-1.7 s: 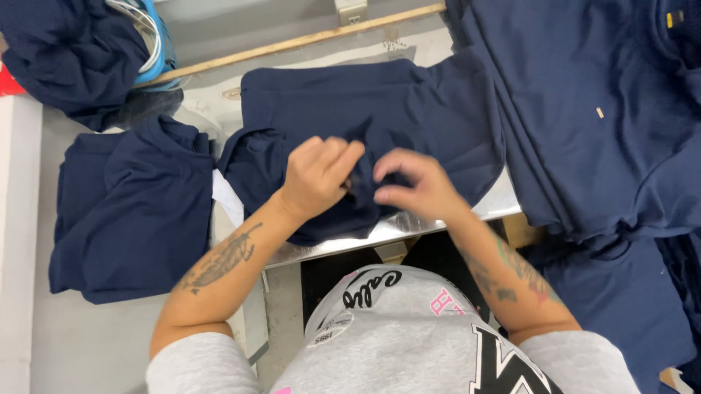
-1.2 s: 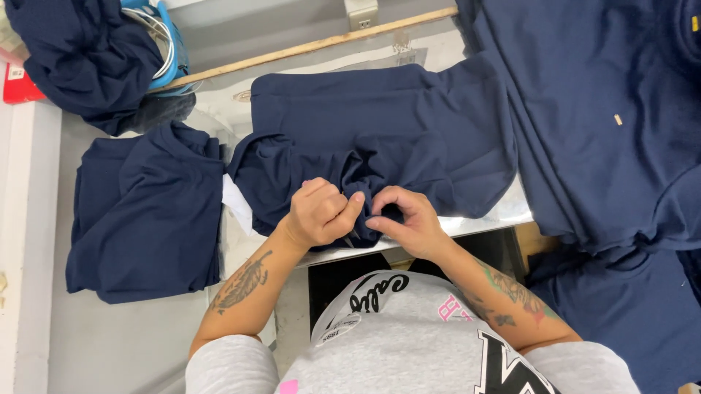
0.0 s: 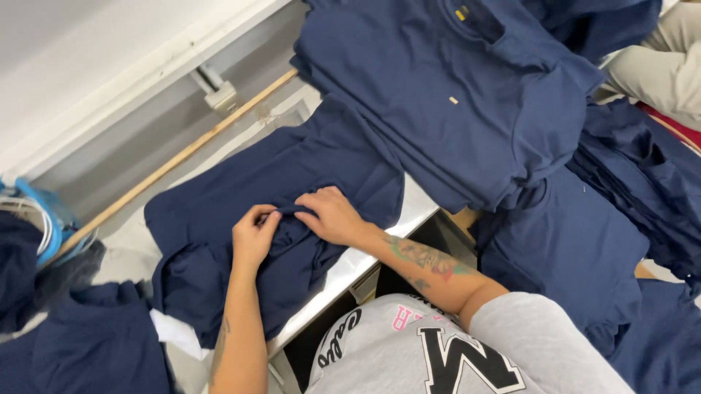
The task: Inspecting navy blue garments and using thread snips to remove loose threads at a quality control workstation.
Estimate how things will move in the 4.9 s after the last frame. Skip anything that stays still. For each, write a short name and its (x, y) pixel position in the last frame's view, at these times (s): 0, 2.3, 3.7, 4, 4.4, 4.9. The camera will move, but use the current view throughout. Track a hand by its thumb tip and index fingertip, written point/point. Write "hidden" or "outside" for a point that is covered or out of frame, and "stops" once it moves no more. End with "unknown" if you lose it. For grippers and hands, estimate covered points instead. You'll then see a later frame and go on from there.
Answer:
navy blue T-shirt: (276, 213) hidden outside stops
navy blue T-shirt: (570, 252) (570, 252) hidden (553, 140) (89, 371) (235, 275)
black thread snips: (261, 220) hidden (261, 261) (249, 243) (124, 326) (231, 253)
right hand: (297, 214)/(295, 204) (452, 218)/(454, 208) unknown

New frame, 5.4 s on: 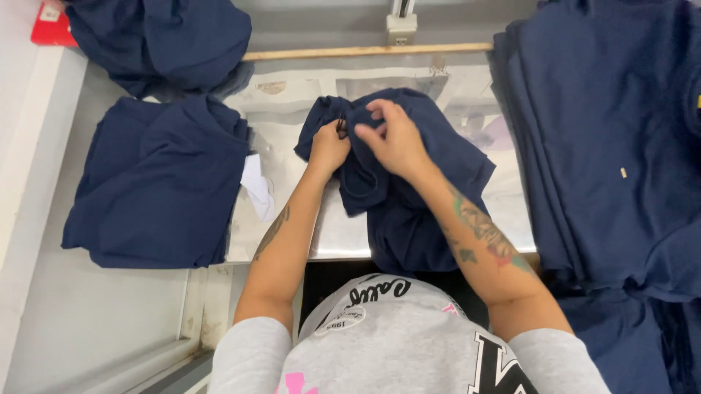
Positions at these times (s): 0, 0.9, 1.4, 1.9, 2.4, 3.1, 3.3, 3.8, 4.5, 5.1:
navy blue T-shirt: (403, 175) (432, 181) (436, 182) (444, 183) (505, 162) (440, 187) (442, 188) (427, 125) (393, 181) (389, 174)
black thread snips: (342, 128) (372, 99) (381, 104) (384, 105) (296, 10) (304, 73) (309, 77) (360, 96) (403, 113) (424, 131)
left hand: (356, 134)/(352, 124) (401, 110)/(402, 110) (413, 116)/(412, 118) (419, 120)/(417, 116) (362, 29)/(343, 31) (333, 65)/(322, 93) (335, 70)/(326, 98) outside/(238, 24) (408, 116)/(402, 102) (413, 122)/(426, 110)
right hand: (359, 129)/(371, 108) (428, 123)/(424, 114) (453, 135)/(448, 112) (438, 144)/(442, 126) (613, 40)/(594, 38) (494, 116)/(461, 118) (497, 118)/(464, 116) (676, 134)/(674, 137) (477, 141)/(487, 140) (488, 146)/(502, 143)

